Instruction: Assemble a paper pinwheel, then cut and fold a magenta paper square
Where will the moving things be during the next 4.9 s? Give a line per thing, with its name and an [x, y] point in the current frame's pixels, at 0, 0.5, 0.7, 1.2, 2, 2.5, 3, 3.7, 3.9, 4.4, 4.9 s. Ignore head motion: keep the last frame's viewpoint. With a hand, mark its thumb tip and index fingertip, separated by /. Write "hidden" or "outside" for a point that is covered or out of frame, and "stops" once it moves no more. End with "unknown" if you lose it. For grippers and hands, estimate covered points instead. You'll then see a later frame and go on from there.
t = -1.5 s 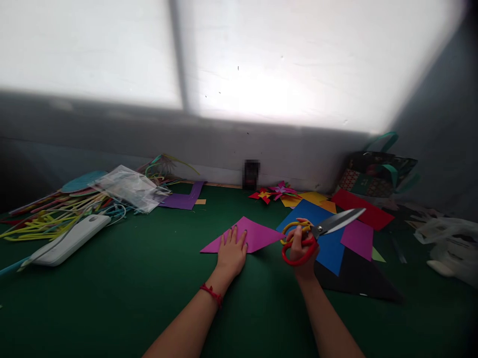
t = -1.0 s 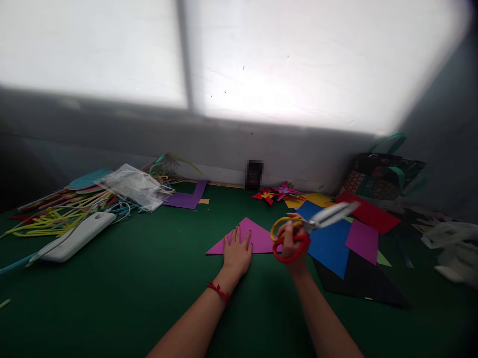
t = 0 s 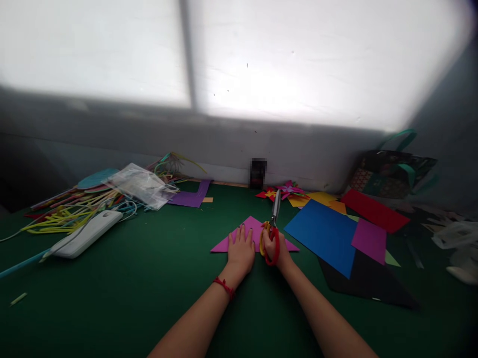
magenta paper square: hidden hidden [252, 237] [253, 237] [268, 242] [268, 276] [267, 272] stops
red and yellow handled scissors: [273, 227] [302, 226] [313, 224] [323, 227] [347, 239] [347, 239] [343, 236] [286, 228] [284, 225] [314, 225] [305, 225]
right hand: [264, 228]/[260, 226] [291, 227]/[288, 227] [301, 227]/[299, 227] [311, 230]/[309, 228] [333, 232]/[331, 233] [332, 233]/[330, 231] [328, 229]/[325, 229] [274, 227]/[272, 225] [273, 227]/[270, 225] [302, 225]/[300, 224] [294, 222]/[291, 221]

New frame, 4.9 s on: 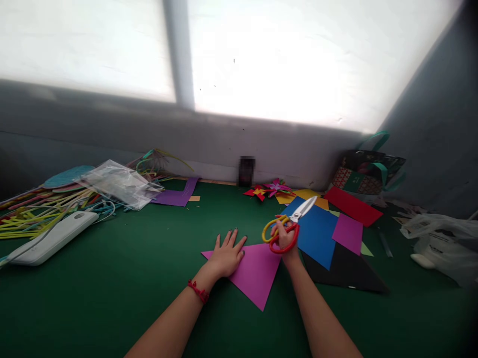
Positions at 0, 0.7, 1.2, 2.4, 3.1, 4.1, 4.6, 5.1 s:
magenta paper square: [252, 268] [252, 270] [252, 269] [253, 273] [247, 268] [247, 277] [251, 278] [273, 211]
red and yellow handled scissors: [289, 222] [310, 222] [299, 220] [307, 236] stops
left hand: [246, 250]/[246, 237] [245, 250]/[246, 237] [245, 250]/[246, 237] [249, 243]/[250, 246] [179, 211]/[181, 210] [239, 256]/[237, 247] [226, 228]/[230, 226] [227, 220]/[231, 223]
right hand: [278, 220]/[277, 218] [295, 226]/[295, 222] [288, 221]/[288, 218] [254, 255]/[258, 246] [255, 255]/[257, 246] [253, 256]/[256, 257] [256, 255]/[261, 257] [271, 222]/[275, 227]

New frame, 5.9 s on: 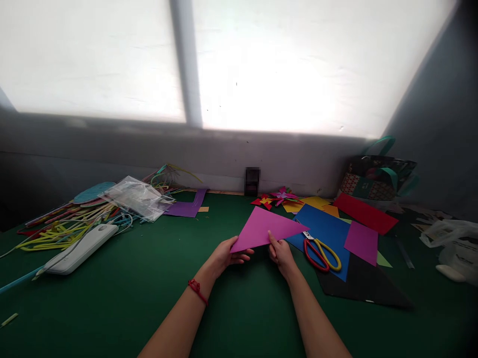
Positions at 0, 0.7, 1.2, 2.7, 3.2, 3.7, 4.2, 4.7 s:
magenta paper square: [265, 228] [277, 236] [273, 221] [275, 233] [272, 242] [273, 245] [268, 239] [259, 245]
left hand: [238, 236]/[248, 243] [254, 249]/[258, 246] [250, 241]/[260, 251] [244, 239]/[249, 240] [243, 254]/[250, 233] [247, 264]/[250, 236] [242, 241]/[252, 244] [232, 234]/[241, 238]
right hand: [267, 233]/[274, 254] [285, 230]/[277, 240] [278, 231]/[281, 238] [291, 232]/[285, 228] [286, 237]/[286, 225] [281, 237]/[282, 227] [285, 237]/[282, 229] [280, 252]/[275, 238]

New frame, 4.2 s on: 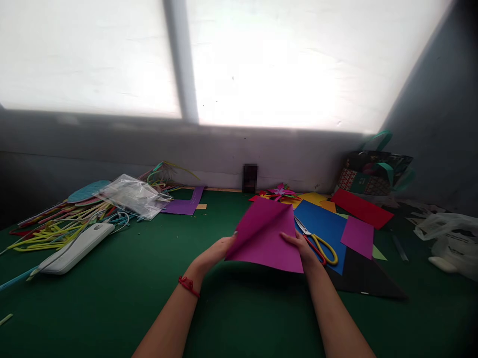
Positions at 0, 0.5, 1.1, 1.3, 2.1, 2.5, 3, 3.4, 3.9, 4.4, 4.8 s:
magenta paper square: [266, 235] [258, 241] [254, 251] [253, 258] [249, 239] [254, 240] [258, 237] [259, 237] [254, 237] [254, 237] [250, 240]
left hand: [240, 238]/[250, 240] [230, 230]/[239, 234] [229, 232]/[239, 239] [229, 234]/[239, 240] [219, 221]/[229, 220] [225, 225]/[228, 224] [229, 226]/[238, 226] [234, 228]/[239, 227] [218, 224]/[225, 224] [217, 223]/[220, 222] [214, 228]/[216, 223]
right hand: [283, 233]/[281, 225] [278, 248]/[273, 234] [279, 238]/[272, 237] [287, 228]/[278, 231] [284, 228]/[278, 226] [288, 226]/[284, 225] [278, 230]/[272, 231] [279, 229]/[271, 229] [289, 227]/[287, 224] [290, 229]/[290, 227] [287, 230]/[289, 232]

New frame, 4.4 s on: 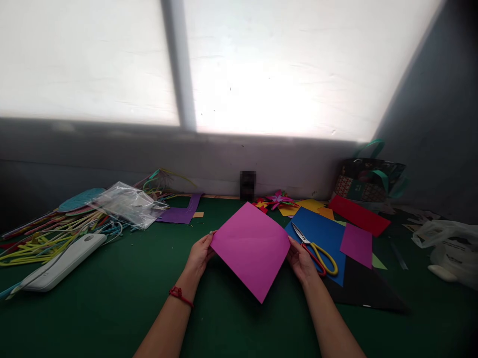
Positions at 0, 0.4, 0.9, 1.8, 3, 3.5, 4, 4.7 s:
magenta paper square: [252, 248] [249, 251] [249, 253] [249, 259] [245, 255] [245, 260] stops
left hand: [214, 233]/[218, 232] [211, 238]/[213, 232] [211, 236]/[214, 233] [233, 276]/[240, 266] [238, 272]/[236, 280] [236, 274]/[239, 270] [237, 277]/[240, 262] [242, 281]/[243, 263]
right hand: [289, 238]/[289, 237] [285, 240]/[288, 242] [286, 240]/[289, 243] [287, 249]/[290, 245] [266, 273]/[269, 283] [261, 274]/[270, 290] [261, 277]/[269, 290] [262, 279]/[268, 291]

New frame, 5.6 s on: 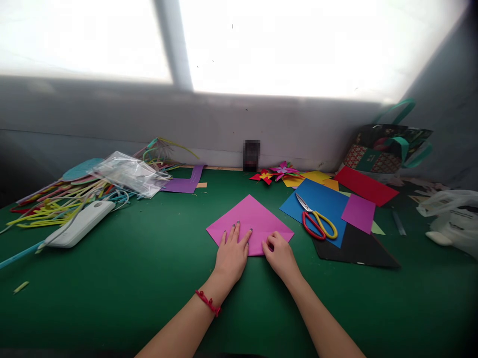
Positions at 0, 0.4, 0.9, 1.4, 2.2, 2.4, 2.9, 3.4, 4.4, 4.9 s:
right hand: [265, 241]/[269, 251] [265, 242]/[268, 251] [266, 241]/[268, 251] [265, 241]/[269, 250] [257, 244]/[254, 231] [252, 247]/[252, 229] stops

